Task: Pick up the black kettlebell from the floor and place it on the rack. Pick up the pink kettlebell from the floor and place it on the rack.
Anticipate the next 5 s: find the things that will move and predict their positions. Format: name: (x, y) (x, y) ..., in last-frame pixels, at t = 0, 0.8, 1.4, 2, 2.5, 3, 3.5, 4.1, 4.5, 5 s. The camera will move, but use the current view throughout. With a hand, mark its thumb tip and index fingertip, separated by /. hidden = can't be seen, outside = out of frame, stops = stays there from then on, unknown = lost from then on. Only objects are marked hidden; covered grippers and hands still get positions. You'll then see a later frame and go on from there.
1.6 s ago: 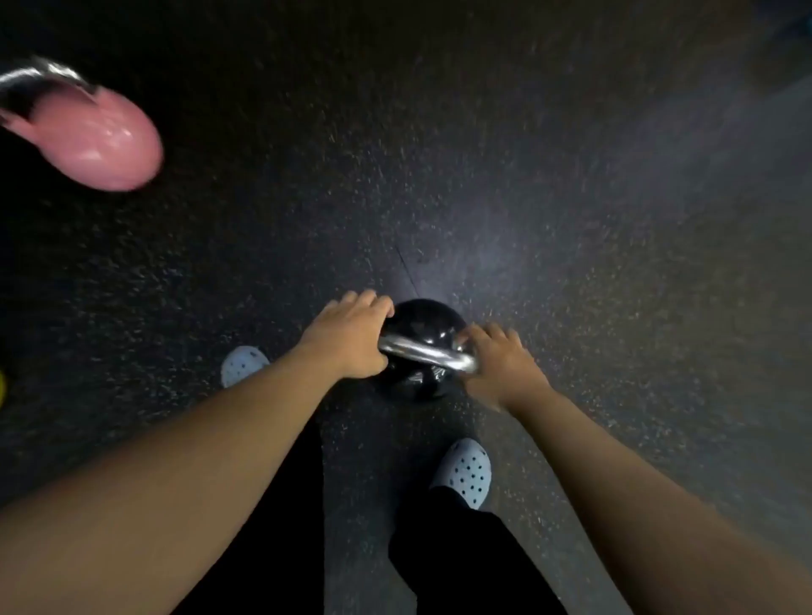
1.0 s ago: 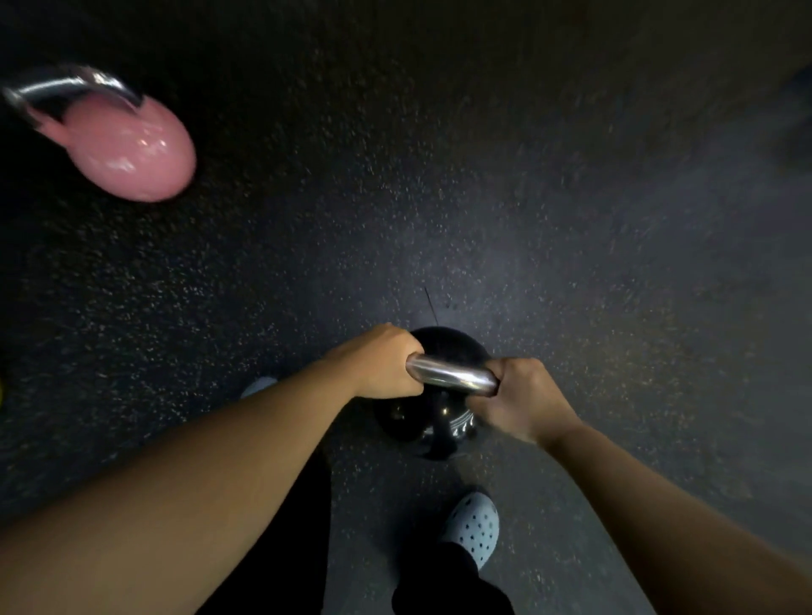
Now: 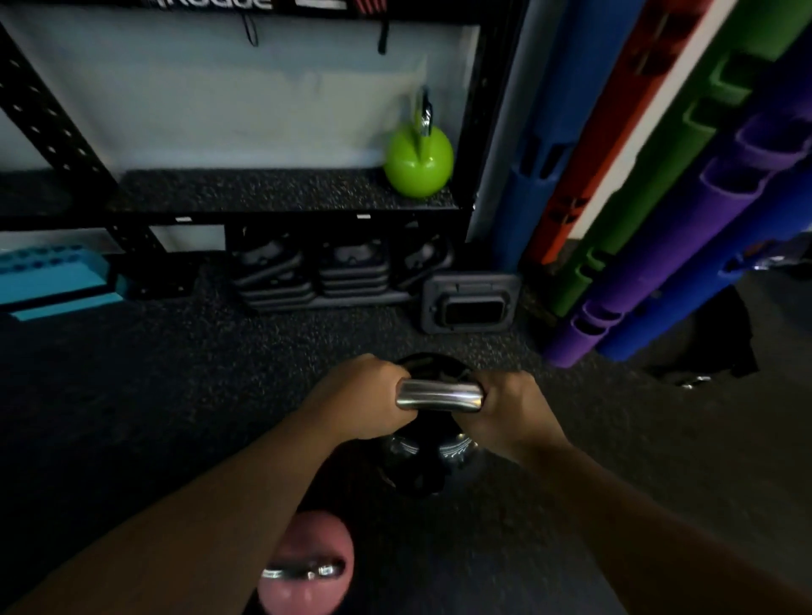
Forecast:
black kettlebell: (430, 431) (327, 191) (333, 162) (334, 154) stops
pink kettlebell: (308, 564) (308, 564) (308, 564) (308, 564) (308, 564) (308, 564) (304, 557) (270, 431) (231, 293) (178, 177)
left hand: (412, 407)/(391, 408) (302, 147)/(301, 143) (314, 116)/(313, 111) (284, 121)/(279, 93) (163, 238)/(164, 216) (199, 481)/(219, 446) (278, 580)/(283, 568) (237, 407)/(230, 408) (204, 263)/(197, 266) (156, 154)/(151, 146)
right hand: (459, 403)/(464, 402) (330, 141)/(326, 125) (343, 117)/(344, 114) (312, 110)/(310, 85) (195, 206)/(187, 188) (251, 444)/(240, 430) (313, 586)/(322, 566) (265, 396)/(269, 393) (234, 263)/(238, 264) (181, 153)/(181, 151)

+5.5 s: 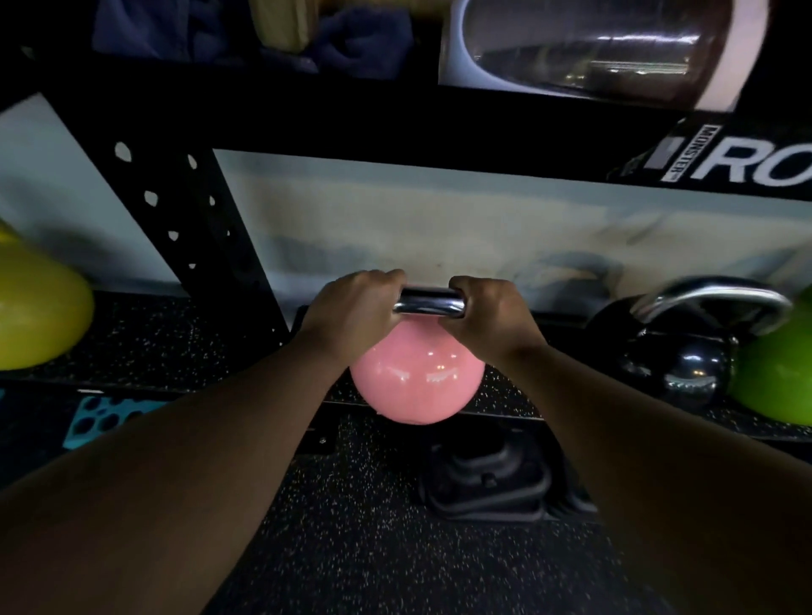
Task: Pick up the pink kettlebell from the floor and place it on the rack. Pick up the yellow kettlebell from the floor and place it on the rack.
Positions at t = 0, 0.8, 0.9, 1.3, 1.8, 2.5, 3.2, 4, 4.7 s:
pink kettlebell: (417, 361) (421, 347) (421, 348) (428, 336) stops
yellow kettlebell: outside outside outside outside outside outside outside outside (105, 361)
left hand: (399, 306)/(393, 290) (411, 287)/(408, 264) (411, 292)/(407, 252) (259, 382)/(242, 317) outside unknown
right hand: (449, 311)/(453, 308) (454, 294)/(451, 275) (450, 301)/(440, 258) (334, 355)/(305, 309) outside unknown

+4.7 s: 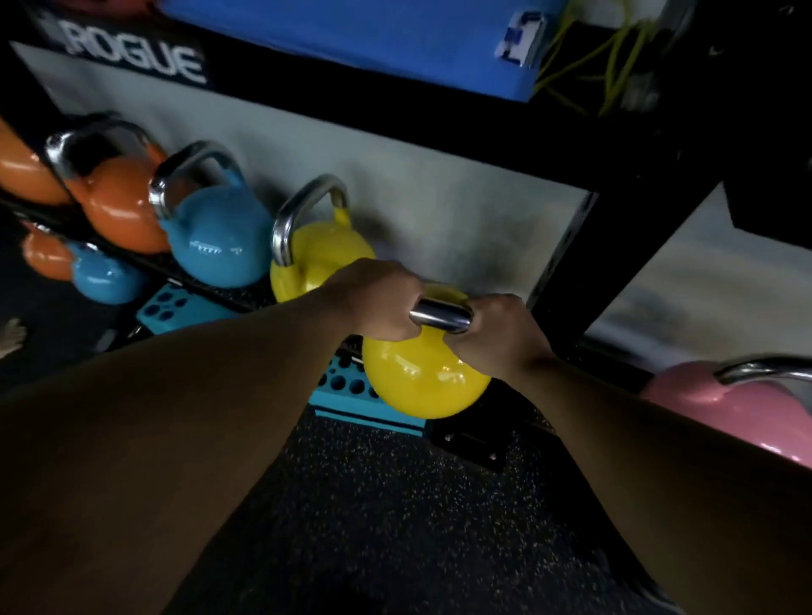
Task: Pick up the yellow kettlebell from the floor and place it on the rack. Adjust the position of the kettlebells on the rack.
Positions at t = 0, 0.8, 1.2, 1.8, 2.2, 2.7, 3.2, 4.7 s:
yellow kettlebell: (428, 355) (427, 308) (428, 307) (418, 310) stops
left hand: (412, 326)/(406, 314) (421, 246)/(421, 234) (417, 239)/(423, 220) (467, 347)/(457, 310) (803, 495)/(801, 466) outside outside outside
right hand: (452, 330)/(460, 322) (457, 252)/(452, 245) (455, 255)/(462, 236) (565, 383)/(554, 337) outside outside outside outside

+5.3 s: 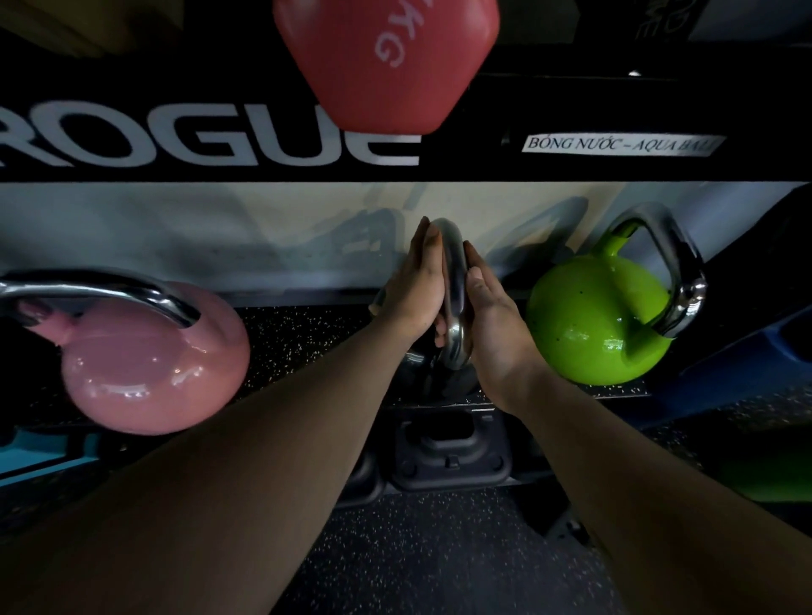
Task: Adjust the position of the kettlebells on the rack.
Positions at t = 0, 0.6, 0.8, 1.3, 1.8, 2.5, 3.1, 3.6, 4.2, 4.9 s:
black kettlebell: (435, 349) (427, 328) (427, 328) (427, 328) (427, 328) (427, 328) (427, 328) (427, 328) (427, 328) hidden
pink kettlebell: (152, 355) (152, 355) (152, 355) (155, 357) (156, 361) (142, 344) (151, 348) (151, 347) (158, 338) (158, 338)
left hand: (437, 232)/(438, 250) (412, 257)/(396, 236) (318, 252)/(312, 230) outside/(7, 257) (15, 255)/(29, 246) (45, 219)/(86, 230) (50, 222)/(119, 238) (48, 224)/(125, 244) outside/(3, 273) outside
right hand: (469, 269)/(456, 244) (467, 268)/(463, 231) (357, 259)/(358, 218) (55, 275)/(100, 266) (33, 289)/(60, 276) (24, 266)/(49, 241) (36, 275)/(64, 243) (25, 267)/(55, 249) outside/(46, 262) outside

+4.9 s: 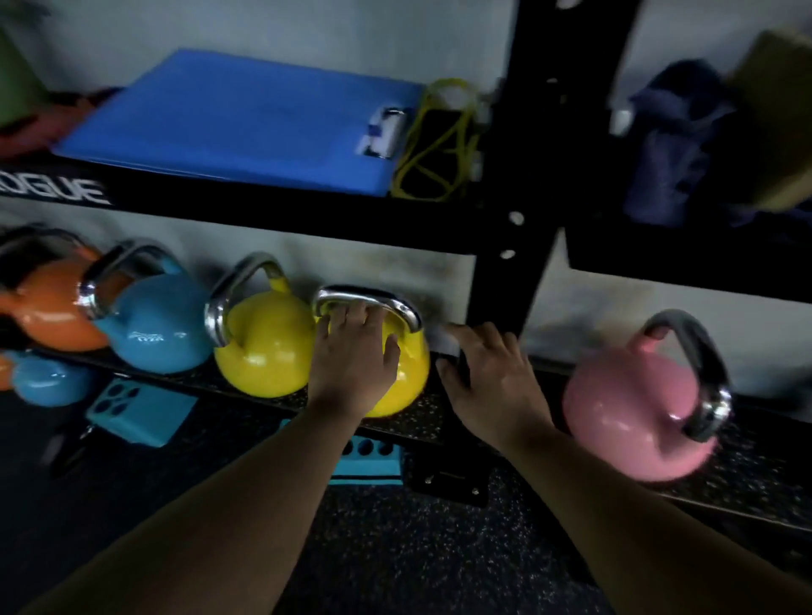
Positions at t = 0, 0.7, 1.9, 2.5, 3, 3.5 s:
left hand: (392, 337)/(380, 315) (347, 278)/(334, 264) (359, 269)/(369, 264) (362, 273)/(376, 266) (363, 273)/(378, 268) (365, 272)/(381, 274)
right hand: (441, 363)/(448, 327) (364, 300)/(391, 300) (375, 300)/(380, 286) stops

